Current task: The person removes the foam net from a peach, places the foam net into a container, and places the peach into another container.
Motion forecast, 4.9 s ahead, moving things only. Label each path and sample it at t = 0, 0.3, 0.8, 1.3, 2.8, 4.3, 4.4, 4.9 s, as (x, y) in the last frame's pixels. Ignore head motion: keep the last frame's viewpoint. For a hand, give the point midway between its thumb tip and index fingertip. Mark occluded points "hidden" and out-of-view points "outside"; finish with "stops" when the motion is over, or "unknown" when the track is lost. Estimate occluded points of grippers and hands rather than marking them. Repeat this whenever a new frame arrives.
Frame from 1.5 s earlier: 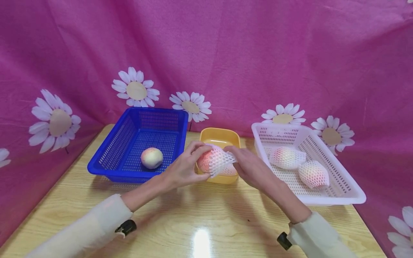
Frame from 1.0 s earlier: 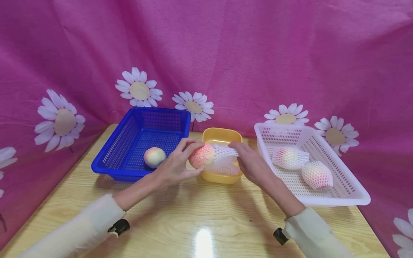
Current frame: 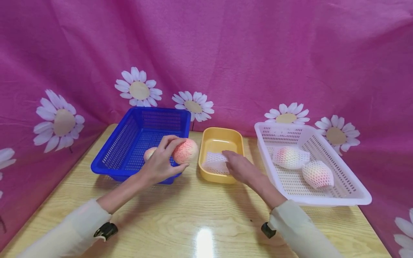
pink-red peach: (185, 151) (181, 150) (173, 148) (167, 145) (152, 142) (147, 143) stops
left hand: (190, 152) (186, 151) (179, 149) (173, 146) (160, 142) (154, 143) stops
right hand: (227, 156) (224, 158) (222, 161) (223, 163) (219, 152) (183, 162) (181, 163) (177, 165)

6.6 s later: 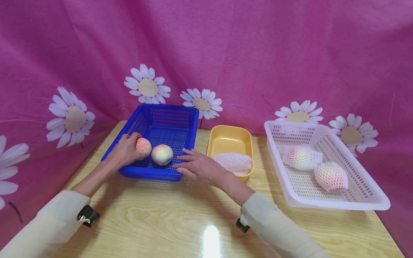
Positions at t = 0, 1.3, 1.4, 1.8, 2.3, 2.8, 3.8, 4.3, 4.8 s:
pink-red peach: (141, 148) (141, 154) (140, 155) stops
left hand: (149, 145) (150, 152) (150, 152) (150, 153) (150, 154) (149, 154) (159, 139) (172, 136) (187, 137)
right hand: (180, 167) (181, 168) (181, 168) (181, 167) (181, 167) (181, 167) (185, 163) (196, 152) (211, 147)

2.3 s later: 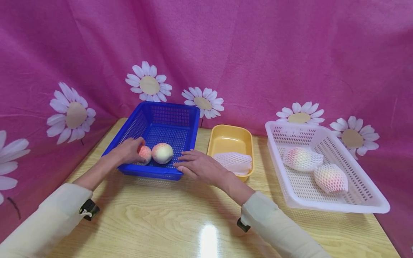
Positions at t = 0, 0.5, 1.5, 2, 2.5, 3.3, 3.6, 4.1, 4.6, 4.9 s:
left hand: (150, 152) (150, 152) (159, 137) (172, 134) (188, 136) (210, 140) (219, 142) (231, 147) (244, 153) (253, 157)
right hand: (182, 166) (182, 166) (185, 162) (196, 151) (212, 146) (237, 139) (247, 135) (262, 136) (275, 140) (281, 141)

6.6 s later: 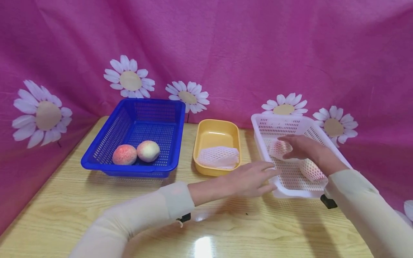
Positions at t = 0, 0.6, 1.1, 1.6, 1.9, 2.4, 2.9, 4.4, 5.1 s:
peach in white foam net: (283, 148) (283, 148) (287, 147) (286, 145) (286, 144) (284, 144) (286, 145) (306, 133) (310, 134)
left hand: (278, 177) (284, 180) stops
right hand: (280, 148) (282, 147) (282, 147) (279, 144) (280, 149) (279, 150) (279, 151) (285, 139) (277, 137)

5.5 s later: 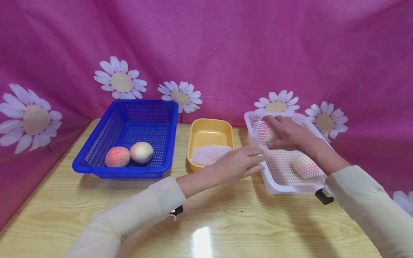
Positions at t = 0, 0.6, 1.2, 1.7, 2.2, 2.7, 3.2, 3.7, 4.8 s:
peach in white foam net: (265, 131) (252, 137) (242, 147) (235, 154) (229, 160) (223, 169) (219, 179) (217, 183) (218, 193)
left hand: (265, 163) (252, 151) (237, 149) (230, 151) (223, 156) (217, 163) (215, 172) (212, 176) (213, 177)
right hand: (265, 133) (252, 138) (243, 147) (236, 153) (230, 159) (226, 168) (222, 177) (219, 181) (220, 190)

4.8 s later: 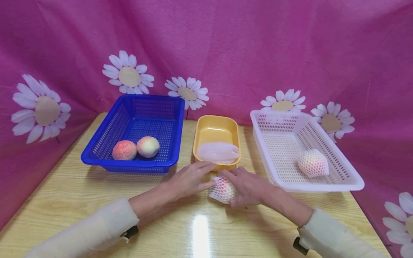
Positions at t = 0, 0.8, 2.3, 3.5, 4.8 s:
left hand: (219, 173) (214, 177) (201, 179) (182, 184) (181, 185)
right hand: (226, 186) (221, 187) (234, 180) (248, 187) (248, 190)

